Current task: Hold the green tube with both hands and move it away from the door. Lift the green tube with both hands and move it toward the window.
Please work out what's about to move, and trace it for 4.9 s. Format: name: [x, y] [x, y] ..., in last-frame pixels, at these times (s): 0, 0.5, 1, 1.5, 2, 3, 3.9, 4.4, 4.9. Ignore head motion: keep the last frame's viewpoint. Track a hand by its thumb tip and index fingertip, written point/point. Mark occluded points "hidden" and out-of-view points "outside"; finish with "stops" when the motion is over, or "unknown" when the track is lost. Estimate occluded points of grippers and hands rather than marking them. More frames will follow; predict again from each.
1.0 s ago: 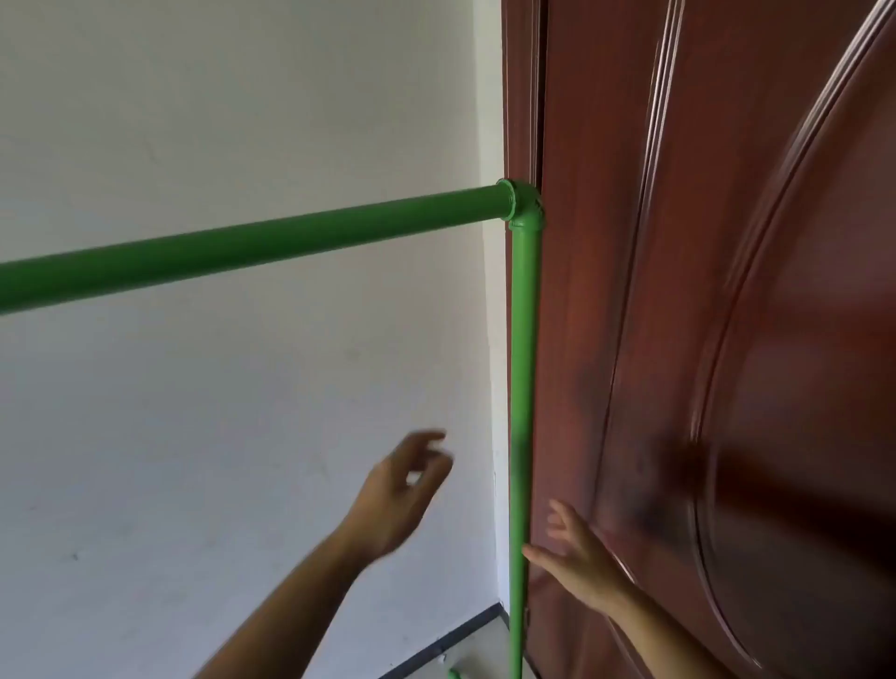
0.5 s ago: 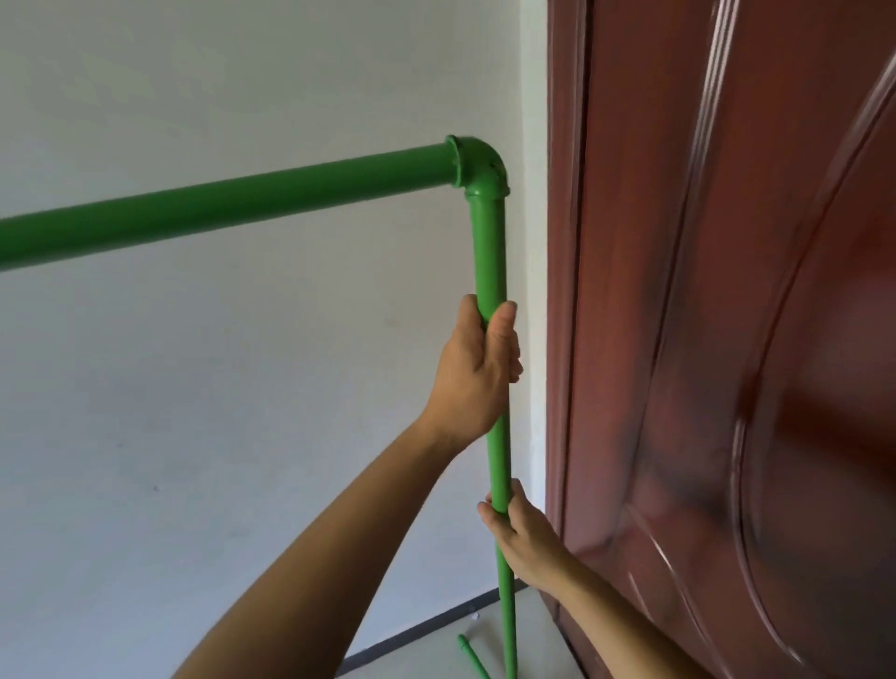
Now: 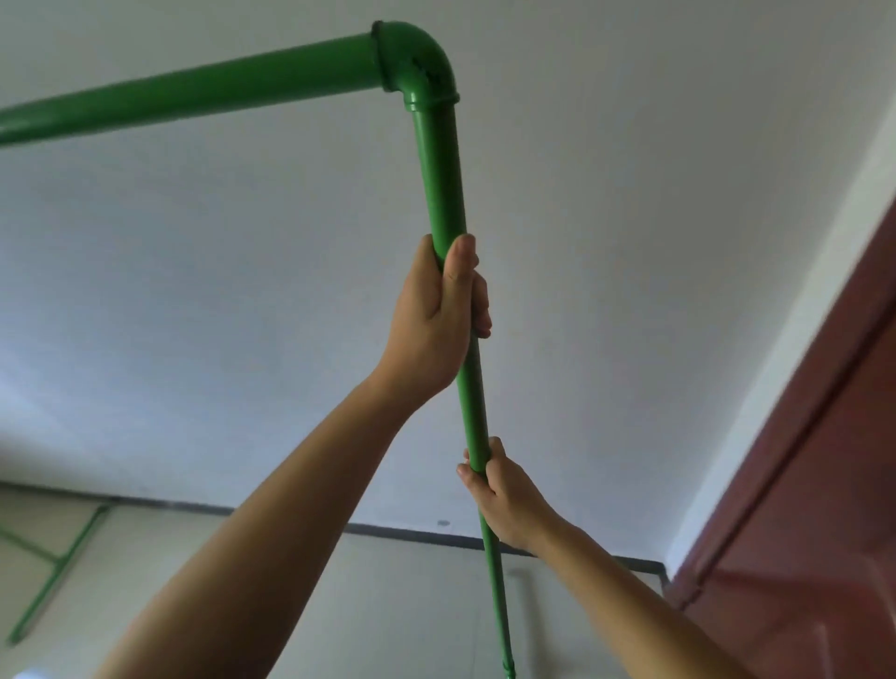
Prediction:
green tube clothes rack: [417, 64] [144, 151] [149, 153] [112, 170] outside outside outside outside outside
left hand: [459, 235]/[473, 263] [223, 292]/[260, 313] outside/[82, 221] outside outside outside outside outside outside
right hand: [461, 463]/[472, 467] [309, 486]/[323, 484] [261, 434]/[267, 441] [259, 444]/[279, 463] [226, 466]/[257, 473] [39, 486]/[62, 498] outside outside outside

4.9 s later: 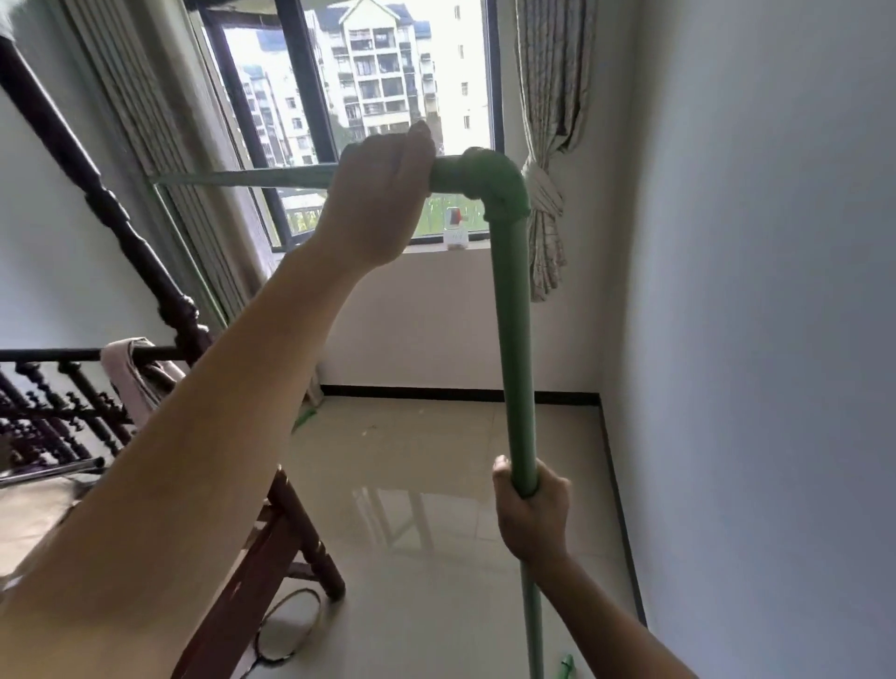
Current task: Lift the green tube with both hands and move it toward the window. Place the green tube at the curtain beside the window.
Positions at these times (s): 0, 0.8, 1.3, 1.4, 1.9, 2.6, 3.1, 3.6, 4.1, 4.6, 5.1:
green tube clothes rack: [496, 181] [523, 151] [542, 132] [543, 128] [551, 130] [555, 128] [554, 130] [553, 128] [557, 128] [548, 130] [545, 130]
left hand: [417, 124]/[418, 184] [482, 149]/[466, 152] [519, 128]/[500, 134] [522, 125]/[504, 130] [528, 130]/[512, 133] [536, 127]/[522, 127] [534, 126]/[523, 127] [532, 131]/[524, 124] [546, 147]/[535, 136] [544, 126]/[555, 144] [533, 128]/[549, 147]
right hand: [498, 462]/[511, 498] [509, 325]/[513, 342] [534, 268]/[543, 278] [538, 257]/[548, 265] [539, 236]/[545, 252] [545, 222]/[547, 229] [538, 242]/[546, 250] [535, 236]/[545, 238] [545, 239]/[550, 237] [540, 247]/[543, 244] [538, 249]/[540, 245]

